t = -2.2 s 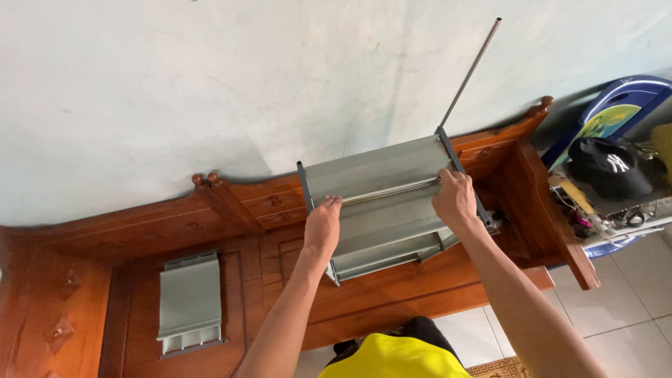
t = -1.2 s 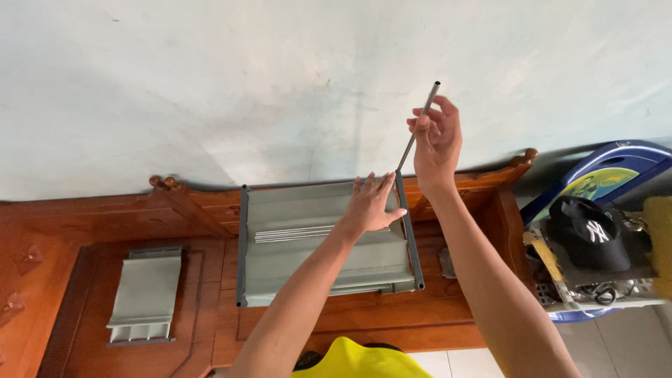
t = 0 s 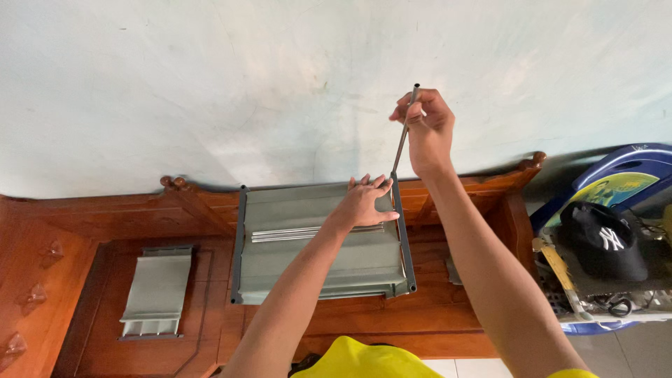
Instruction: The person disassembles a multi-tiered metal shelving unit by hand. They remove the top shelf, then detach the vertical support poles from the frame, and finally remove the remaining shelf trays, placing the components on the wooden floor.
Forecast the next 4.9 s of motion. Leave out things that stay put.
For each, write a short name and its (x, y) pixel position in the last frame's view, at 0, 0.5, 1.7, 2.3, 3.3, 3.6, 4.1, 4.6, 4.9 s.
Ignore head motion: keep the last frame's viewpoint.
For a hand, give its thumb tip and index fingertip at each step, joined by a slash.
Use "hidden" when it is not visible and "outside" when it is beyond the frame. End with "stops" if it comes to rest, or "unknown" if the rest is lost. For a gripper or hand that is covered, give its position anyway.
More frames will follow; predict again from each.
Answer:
right hand: (411, 99)/(404, 107) (410, 108)/(412, 116) (413, 103)/(413, 102) (417, 104)/(423, 110) (407, 103)/(411, 113) (414, 101)/(413, 100) (411, 105)/(413, 99) (411, 100)/(405, 102) (407, 107)/(411, 109)

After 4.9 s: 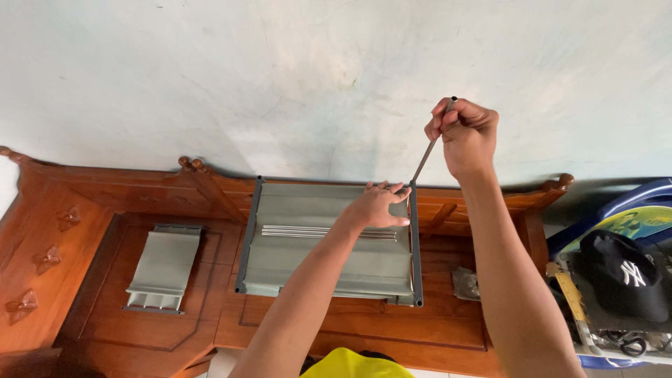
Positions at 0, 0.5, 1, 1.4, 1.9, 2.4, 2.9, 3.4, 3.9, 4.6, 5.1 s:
single metal pole: (434, 140) (435, 140) (438, 139) (438, 141) (434, 140) (436, 138) (435, 137) (437, 140) (369, 192) (341, 212) hidden
left hand: (405, 226)/(408, 191) (406, 223)/(408, 189) (407, 223)/(408, 190) (407, 223)/(408, 191) (407, 222)/(407, 190) (407, 221)/(407, 189) (406, 220)/(406, 190) (409, 213)/(412, 183) (295, 173)/(305, 161) (296, 227)/(300, 217) (295, 229)/(301, 219)
right hand: (438, 114)/(441, 117) (448, 108)/(437, 112) (445, 107)/(445, 106) (448, 107)/(439, 115) (438, 113)/(440, 108) (447, 105)/(440, 104) (450, 105)/(433, 103) (464, 90)/(451, 79) (317, 188)/(308, 182) (314, 229)/(311, 215) (353, 231)/(354, 222)

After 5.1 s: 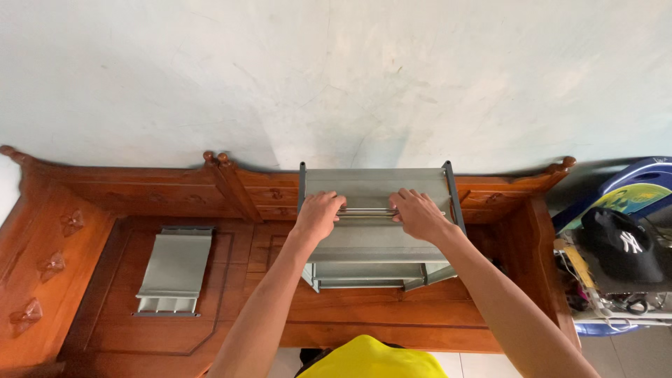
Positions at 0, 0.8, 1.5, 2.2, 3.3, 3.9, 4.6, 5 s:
bundle of metal rods: (373, 212) (375, 206) (222, 237) (192, 321) (128, 285) (174, 273) (195, 270) (192, 269)
left hand: (335, 217)/(341, 206) (328, 213)/(335, 201) (185, 217)/(172, 204) (144, 311)/(137, 301) (133, 254)/(120, 239) (178, 249)/(177, 245) (190, 269)/(182, 268) (187, 271)/(179, 268)
right hand: (395, 216)/(394, 208) (401, 212)/(393, 206) (280, 240)/(281, 237) (227, 320)/(222, 322) (138, 294)/(146, 292) (184, 281)/(187, 280) (209, 273)/(207, 268) (209, 271)/(205, 266)

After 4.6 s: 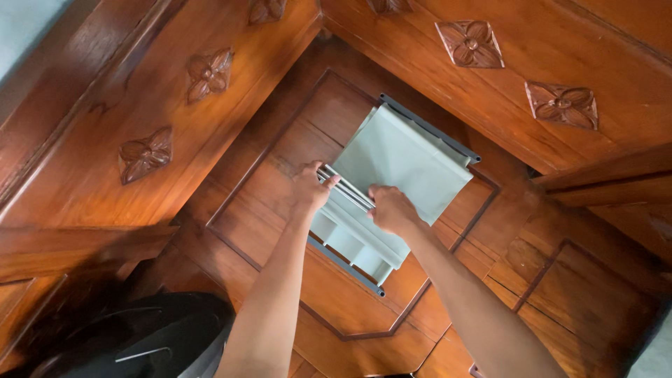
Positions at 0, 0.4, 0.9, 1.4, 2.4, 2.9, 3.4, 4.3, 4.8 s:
bundle of metal rods: (368, 203) (367, 202) (361, 226) stops
left hand: (338, 177)/(321, 164) (333, 178)/(317, 161) (312, 195)/(302, 175) (311, 200)/(307, 179) unknown
right hand: (372, 213)/(372, 199) (377, 211)/(373, 196) (436, 198)/(461, 184) (488, 235)/(501, 219) unknown

